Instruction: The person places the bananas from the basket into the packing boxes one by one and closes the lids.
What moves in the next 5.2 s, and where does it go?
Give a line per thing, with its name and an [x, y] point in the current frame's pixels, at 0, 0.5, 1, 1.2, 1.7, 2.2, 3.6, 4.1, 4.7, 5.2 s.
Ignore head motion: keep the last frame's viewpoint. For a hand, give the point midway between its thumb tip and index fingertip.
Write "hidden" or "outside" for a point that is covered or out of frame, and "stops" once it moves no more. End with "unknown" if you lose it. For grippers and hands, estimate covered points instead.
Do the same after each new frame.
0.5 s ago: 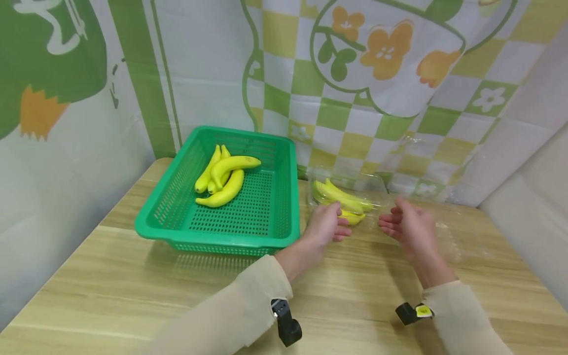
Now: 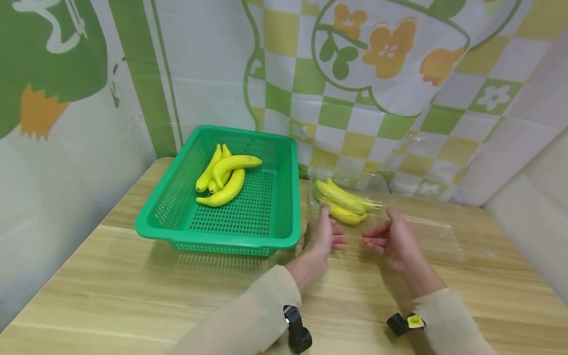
left hand: [324, 212] [316, 208] [317, 213] [317, 214] [317, 213] [320, 213] [342, 193] [345, 188] [289, 182] [237, 174]
right hand: [369, 217] [368, 215] [371, 217] [371, 219] [371, 223] [375, 219] [385, 205] [382, 204] [376, 206] [373, 205]

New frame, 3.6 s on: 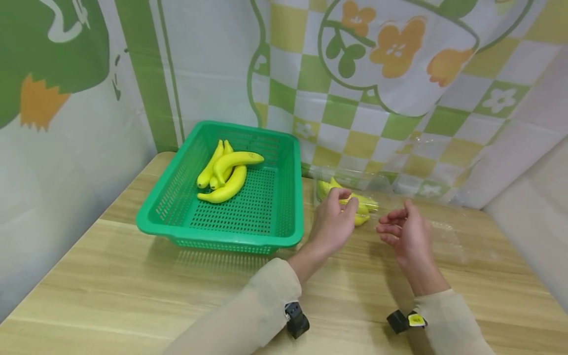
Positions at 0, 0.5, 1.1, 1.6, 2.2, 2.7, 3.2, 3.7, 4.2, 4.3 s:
left hand: [345, 193] [348, 188] [292, 180] [240, 171] [192, 165] [185, 165] stops
right hand: [388, 206] [385, 205] [379, 207] [375, 206] [370, 194] [347, 174] [325, 161] [301, 144] [279, 130] [274, 127]

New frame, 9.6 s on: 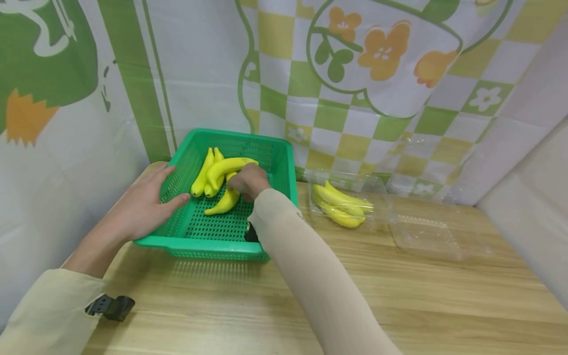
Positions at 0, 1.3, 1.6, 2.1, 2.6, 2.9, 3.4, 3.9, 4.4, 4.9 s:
yellow banana: [229, 164] [226, 162] [230, 159] [237, 155] [245, 136] [249, 129] stops
yellow banana: [230, 199] [232, 172] [233, 168] [238, 167] stops
right hand: [230, 186] [239, 163] [242, 160] [241, 152] [240, 134] [240, 125] [239, 122] stops

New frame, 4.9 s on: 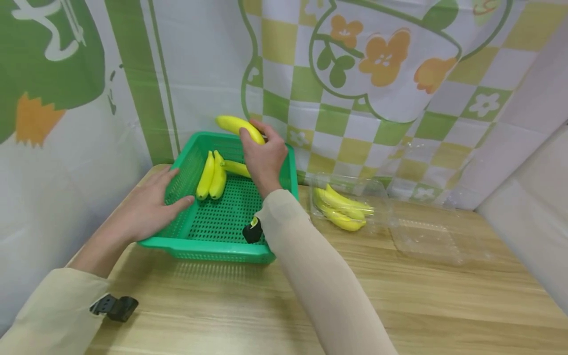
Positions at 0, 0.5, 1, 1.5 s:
yellow banana: [249, 129] [249, 129] [251, 122] [258, 116]
right hand: [240, 125] [240, 124] [242, 119] [250, 114]

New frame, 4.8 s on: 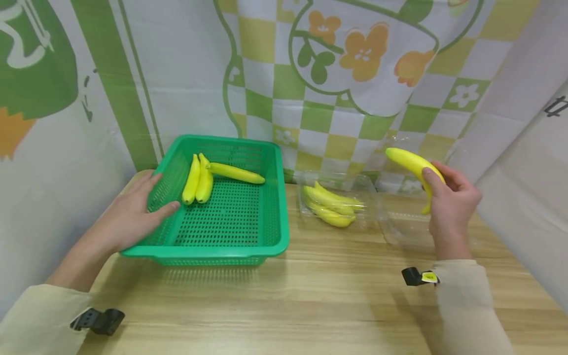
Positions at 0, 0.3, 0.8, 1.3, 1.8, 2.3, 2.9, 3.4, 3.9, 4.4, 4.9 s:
yellow banana: [423, 169] [425, 170] [423, 174] [417, 186] [412, 198] [413, 204] [412, 207] [412, 209] [413, 211] [408, 212] [404, 214]
right hand: [416, 165] [418, 165] [418, 170] [408, 182] [400, 193] [403, 198] [402, 203] [404, 204] [404, 206] [397, 206] [394, 208]

